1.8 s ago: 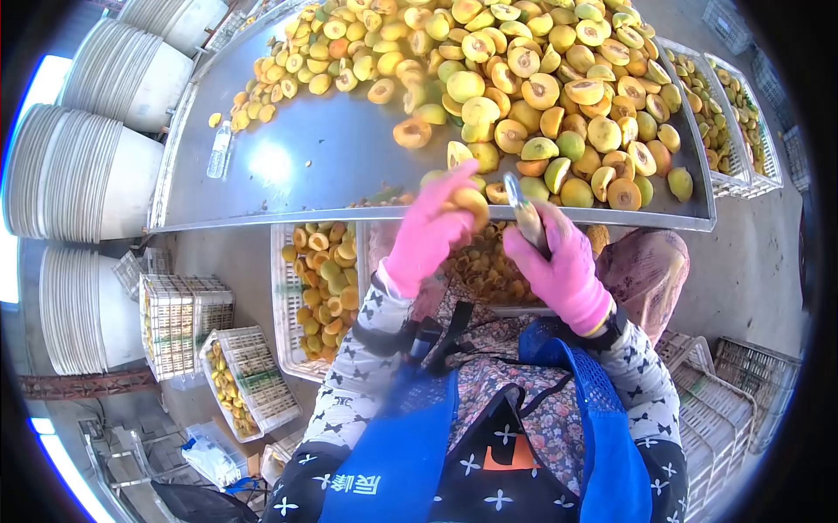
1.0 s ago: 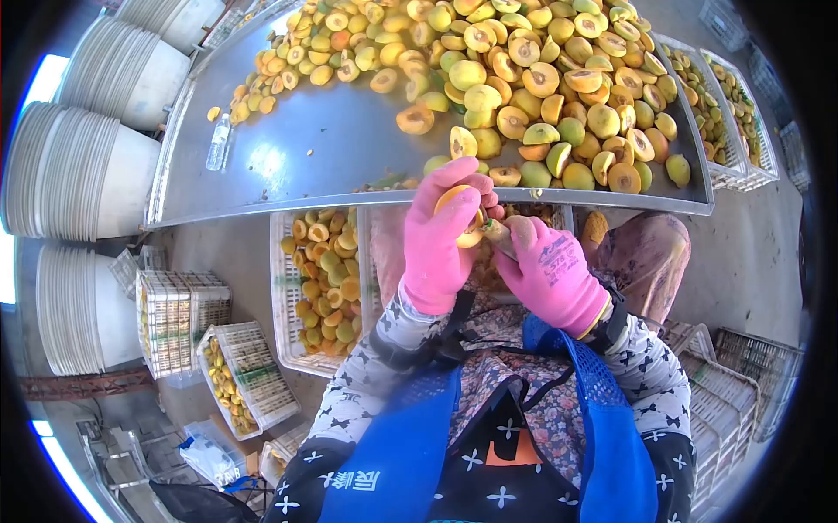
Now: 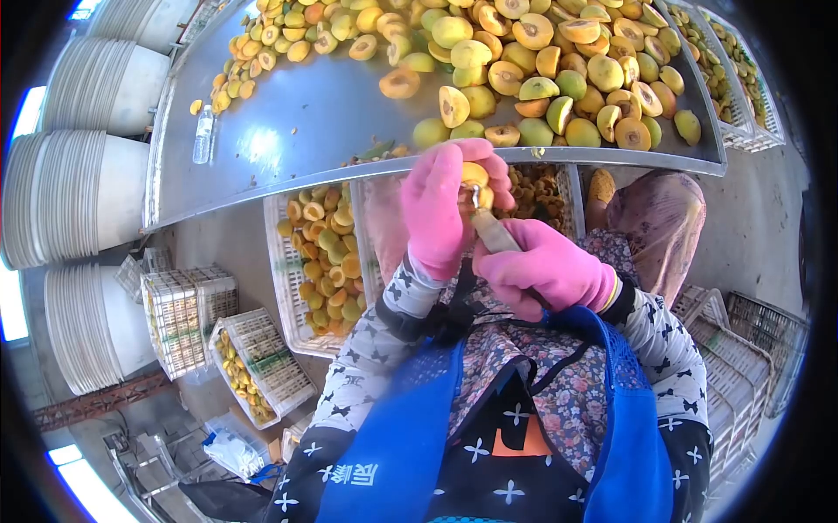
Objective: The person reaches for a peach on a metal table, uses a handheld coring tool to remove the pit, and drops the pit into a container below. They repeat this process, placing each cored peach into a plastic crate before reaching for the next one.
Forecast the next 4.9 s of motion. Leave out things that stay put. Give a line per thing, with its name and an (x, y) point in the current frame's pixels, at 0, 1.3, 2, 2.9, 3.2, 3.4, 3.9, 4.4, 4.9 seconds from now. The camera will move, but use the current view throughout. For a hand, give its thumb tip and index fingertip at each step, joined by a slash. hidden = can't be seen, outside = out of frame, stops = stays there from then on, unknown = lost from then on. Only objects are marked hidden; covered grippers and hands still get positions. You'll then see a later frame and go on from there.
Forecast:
metal coring tool: (490, 229) (522, 162) (511, 191) (491, 228) (501, 235) (508, 239) (527, 223) (496, 159) (504, 201)
yellow peach half: (453, 106) (456, 126) (470, 191) (472, 196) (478, 192) (424, 198) hidden hidden hidden
orange peach half: (399, 84) (399, 84) (399, 84) (399, 84) (399, 84) (399, 84) (399, 84) (442, 138) (462, 193)
left hand: (441, 149)/(483, 149) (447, 125)/(444, 88) (456, 155)/(480, 151) (457, 145)/(489, 174) (455, 135)/(495, 161) (432, 177)/(435, 174) (396, 79)/(370, 73) (444, 139)/(445, 100) (479, 186)/(473, 153)
right hand: (489, 275)/(490, 279) (510, 194)/(522, 154) (521, 211)/(527, 183) (489, 253)/(499, 239) (505, 276)/(492, 273) (512, 278)/(505, 274) (536, 245)/(545, 227) (493, 186)/(503, 151) (520, 226)/(521, 201)

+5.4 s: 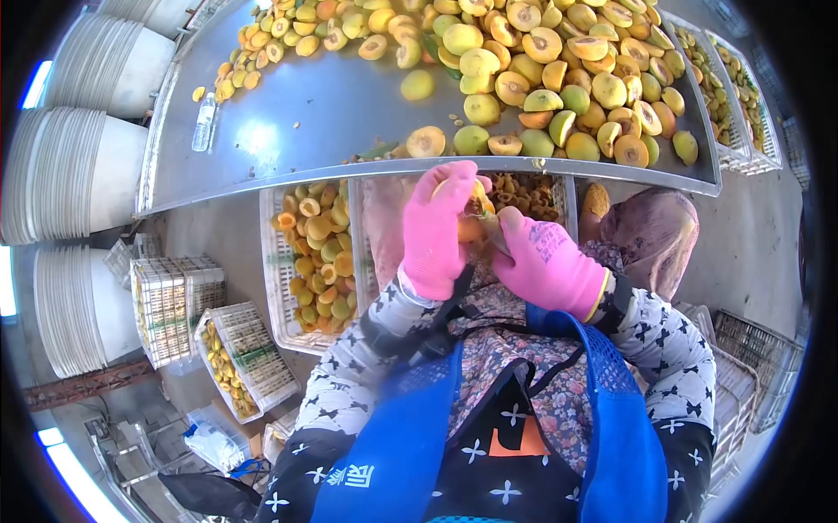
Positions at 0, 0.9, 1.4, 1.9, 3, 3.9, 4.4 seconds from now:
metal coring tool: (492, 229) (476, 232) (476, 234) (475, 238) (456, 247) (456, 251) (441, 245)
orange peach half: (469, 209) (460, 203) (465, 205) (459, 213) (440, 227) (436, 231) (432, 222)
left hand: (469, 187)/(472, 172) (446, 174)/(466, 167) (435, 168)/(464, 173) (432, 175)/(462, 183) (419, 199)/(442, 204) (416, 199)/(443, 207) (402, 196)/(432, 198)
right hand: (495, 258)/(505, 236) (475, 261)/(480, 237) (475, 259)/(481, 237) (480, 262)/(483, 244) (458, 268)/(459, 261) (459, 266)/(462, 254) (440, 273)/(442, 276)

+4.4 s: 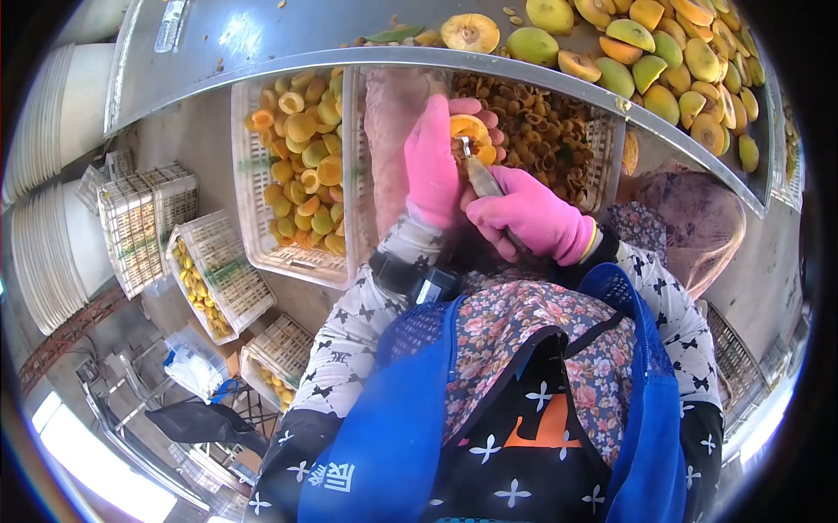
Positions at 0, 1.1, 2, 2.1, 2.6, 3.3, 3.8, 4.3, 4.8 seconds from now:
metal coring tool: (481, 177) (655, 178) (605, 168) (597, 165) (566, 180) (581, 187) (627, 153) (644, 147) (600, 151)
yellow-green peach half: (470, 34) (474, 20) (595, 136) (589, 140) (585, 139) (586, 118) (332, 134) hidden hidden
yellow-green peach half: outside outside outside outside outside outside outside outside (597, 128)
left hand: (433, 99)/(470, 108) (482, 28)/outside (578, 84)/(601, 69) (591, 101)/(602, 82) (568, 64)/(589, 86) (571, 37)/(588, 74) (358, 73)/(361, 34) outside (591, 64)/(607, 81)
right hand: (476, 216)/(476, 219) (652, 209)/(664, 186) (598, 195)/(624, 152) (599, 193)/(619, 161) (549, 211)/(575, 176) (571, 241)/(572, 244) (624, 187)/(638, 172) (637, 184)/(648, 144) (596, 177)/(620, 152)

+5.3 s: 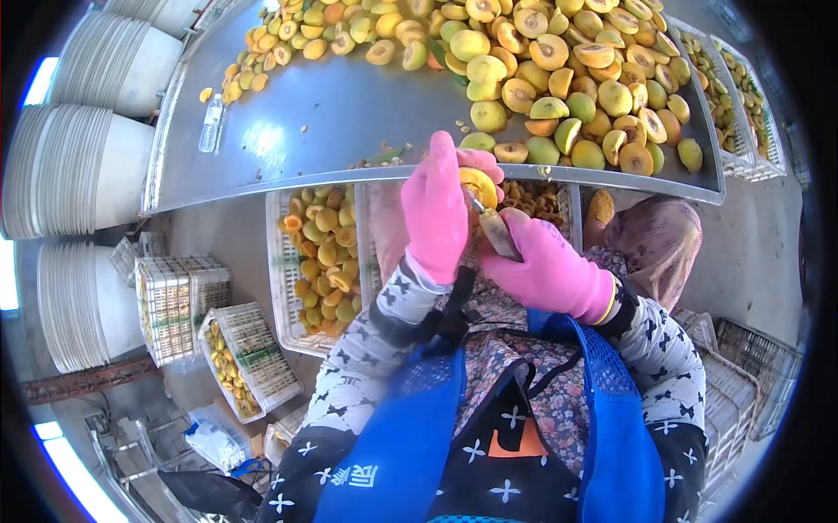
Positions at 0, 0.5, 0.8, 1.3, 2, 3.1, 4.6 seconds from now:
metal coring tool: (492, 226) (493, 233) (492, 235) (490, 237) (499, 266) (521, 206) (506, 228)
yellow-green peach half: (477, 191) (481, 198) (484, 203) (472, 206) (445, 211) hidden hidden
green peach half: (478, 143) (478, 143) (478, 143) (478, 143) (478, 143) (461, 160) (486, 195)
left hand: (437, 142)/(481, 158) (452, 157)/(486, 173) (464, 153)/(501, 183) (442, 151)/(488, 174) (433, 167)/(463, 189) (422, 139)/(446, 107) (480, 157)/(505, 164)
right hand: (488, 262)/(499, 238) (484, 269)/(487, 257) (486, 261)/(492, 249) (481, 273)/(484, 261) (497, 307)/(497, 300) (514, 237)/(527, 197) (503, 246)/(513, 225)

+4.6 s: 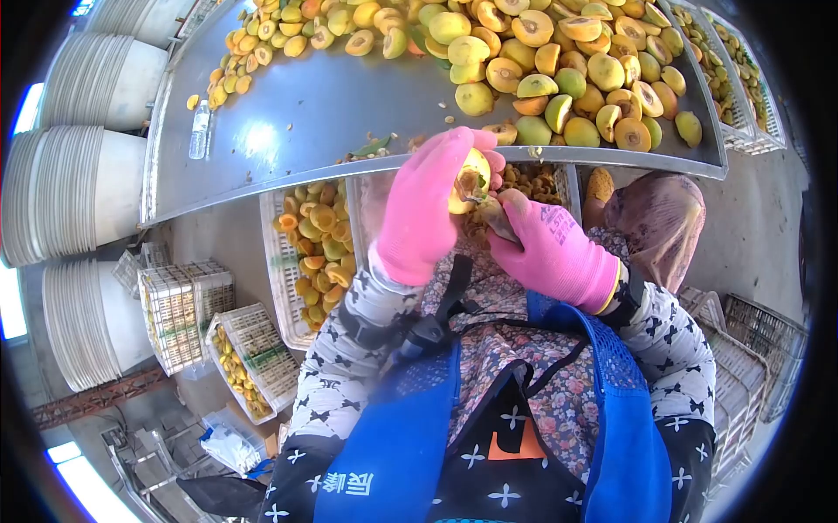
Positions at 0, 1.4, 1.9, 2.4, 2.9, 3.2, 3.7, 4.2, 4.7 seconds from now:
metal coring tool: (495, 216) (590, 180) (523, 201) (500, 222) (482, 234) (473, 236) (500, 247) (569, 187) (513, 170)
small orange peach half: (500, 133) (499, 125) (475, 189) (482, 194) (462, 202) (457, 204) (431, 204) hidden hidden
yellow peach half: (474, 98) (474, 98) (474, 98) (474, 98) (474, 98) (474, 98) (474, 98) (474, 93) (467, 151)
left hand: (458, 142)/(488, 148) (509, 132)/(500, 114) (474, 170)/(485, 146) (461, 151)/(476, 145) (442, 151)/(477, 157) (408, 164)/(455, 159) (431, 164)/(455, 165) (486, 107)/(440, 66) (445, 119)/(474, 108)
right hand: (493, 235)/(502, 211) (596, 191)/(607, 176) (522, 227)/(530, 185) (504, 247)/(515, 227) (487, 261)/(490, 234) (475, 265)/(483, 242) (499, 284)/(500, 283) (576, 209)/(584, 186) (521, 190)/(525, 149)

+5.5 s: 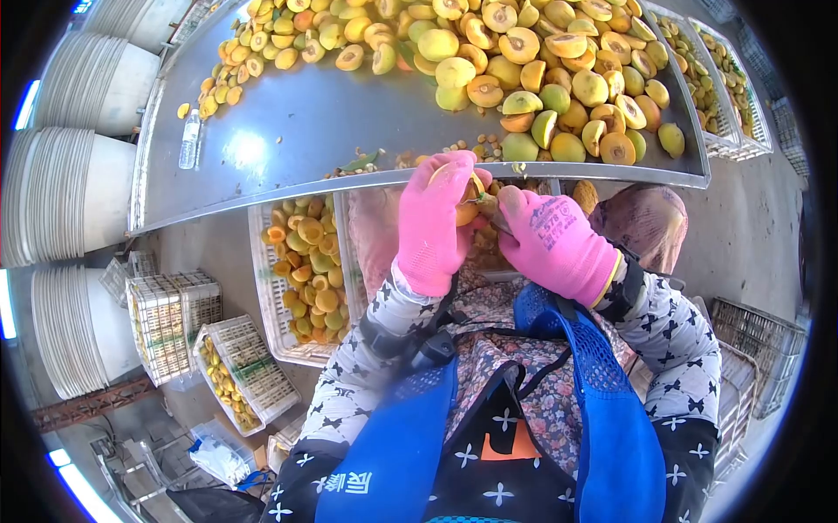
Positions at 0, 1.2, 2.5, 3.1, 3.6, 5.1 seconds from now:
metal coring tool: (491, 209) (456, 222) (454, 239) (458, 248) (499, 258) (496, 199)
yellow peach half: (460, 194) (436, 186) (436, 205) (435, 225) (326, 240) hidden
yellow peach half: (454, 73) (454, 73) (454, 73) (454, 73) (454, 73) (459, 186)
left hand: (460, 167)/(472, 161) (404, 153)/(441, 156) (415, 177)/(444, 181) (440, 182)/(466, 200) (332, 227)/(332, 211) (454, 160)/(457, 137)
right hand: (502, 232)/(509, 211) (456, 256)/(463, 236) (451, 278)/(454, 275) (460, 288)/(457, 284) (503, 283)/(512, 269) (497, 223)/(506, 196)

